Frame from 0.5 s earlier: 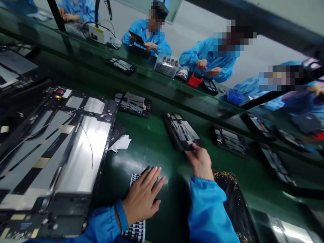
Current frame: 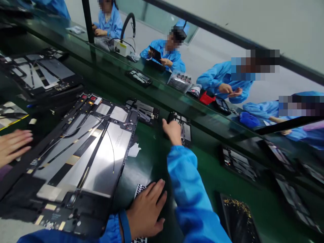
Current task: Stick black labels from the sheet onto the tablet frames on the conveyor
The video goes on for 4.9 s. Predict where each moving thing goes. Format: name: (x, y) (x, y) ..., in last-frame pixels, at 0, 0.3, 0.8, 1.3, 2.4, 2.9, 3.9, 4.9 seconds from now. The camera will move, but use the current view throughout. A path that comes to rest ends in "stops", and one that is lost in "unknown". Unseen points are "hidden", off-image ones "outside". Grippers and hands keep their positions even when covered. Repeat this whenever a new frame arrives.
open black tablet frame with silver interior: (142, 111) (148, 116) (165, 129) (171, 173) stops
small black label: hidden hidden hidden hidden (154, 212) (160, 185) (160, 183) (162, 185)

